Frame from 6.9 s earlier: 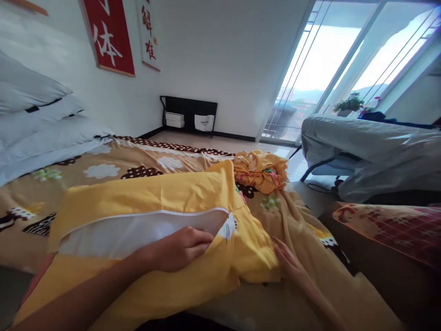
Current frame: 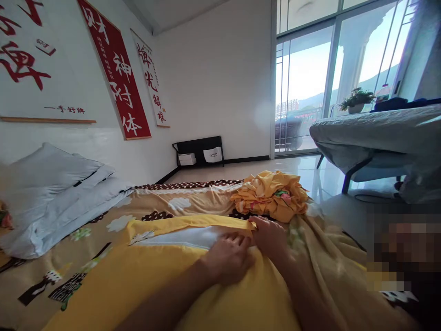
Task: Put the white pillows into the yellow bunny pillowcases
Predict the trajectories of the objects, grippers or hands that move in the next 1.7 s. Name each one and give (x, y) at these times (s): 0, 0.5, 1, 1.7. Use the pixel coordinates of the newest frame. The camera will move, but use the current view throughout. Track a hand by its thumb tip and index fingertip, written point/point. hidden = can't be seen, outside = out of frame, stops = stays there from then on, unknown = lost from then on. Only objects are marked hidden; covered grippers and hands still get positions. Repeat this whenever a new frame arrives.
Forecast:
white pillow: (185, 241) (191, 249) (196, 256) (197, 256)
right hand: (256, 225)/(249, 222) (268, 227)/(256, 222) stops

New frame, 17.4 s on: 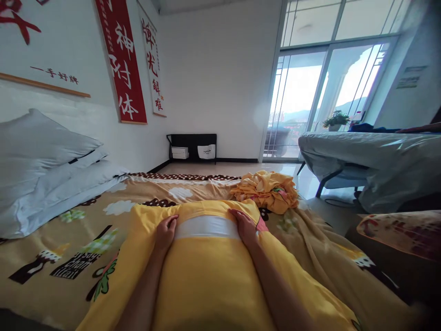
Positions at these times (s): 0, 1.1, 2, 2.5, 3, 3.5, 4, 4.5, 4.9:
yellow bunny pillowcase: (207, 276) (203, 274) (199, 281) (199, 278) (203, 274) (209, 275) stops
white pillow: (205, 228) (208, 230) (200, 232) (218, 225) (216, 230) stops
left hand: (176, 220)/(179, 217) (171, 225)/(170, 217) (150, 236)/(149, 239) (146, 239)/(148, 243) (143, 247)/(146, 240) (147, 247)/(150, 244) (148, 247)/(150, 244) (148, 247)/(150, 243) (138, 253)/(143, 241)
right hand: (237, 211)/(230, 211) (202, 243)/(197, 235) (201, 247)/(196, 236) (186, 235)/(179, 233) (160, 240)/(154, 242) (155, 245)/(150, 245) (157, 244)/(154, 244) (157, 247)/(153, 243) (155, 250)/(149, 244)

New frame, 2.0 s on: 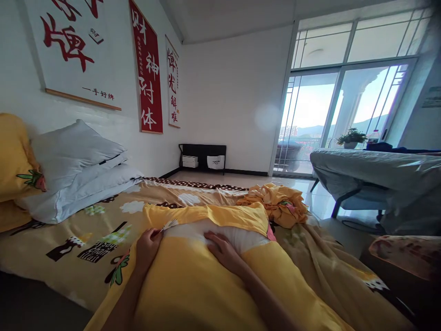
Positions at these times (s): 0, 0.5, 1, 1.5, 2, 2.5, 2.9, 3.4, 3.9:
yellow bunny pillowcase: (203, 280) (203, 277) (207, 276) (213, 277) (214, 275) (214, 273) (213, 274) (214, 279) (213, 278)
white pillow: (207, 233) (224, 227) (221, 233) stops
left hand: (162, 231)/(161, 234) (160, 233)/(161, 237) (156, 240)/(159, 235) (160, 240)/(162, 239) (160, 241)/(162, 239) (160, 241)/(162, 238) (152, 244)/(156, 235) stops
right hand: (207, 245)/(203, 236) (195, 231)/(189, 230) (171, 236)/(166, 237) (167, 239)/(162, 239) (168, 239)/(165, 239) (168, 241)/(164, 237) (166, 243)/(162, 238) (166, 242)/(163, 238) (162, 239)/(164, 240)

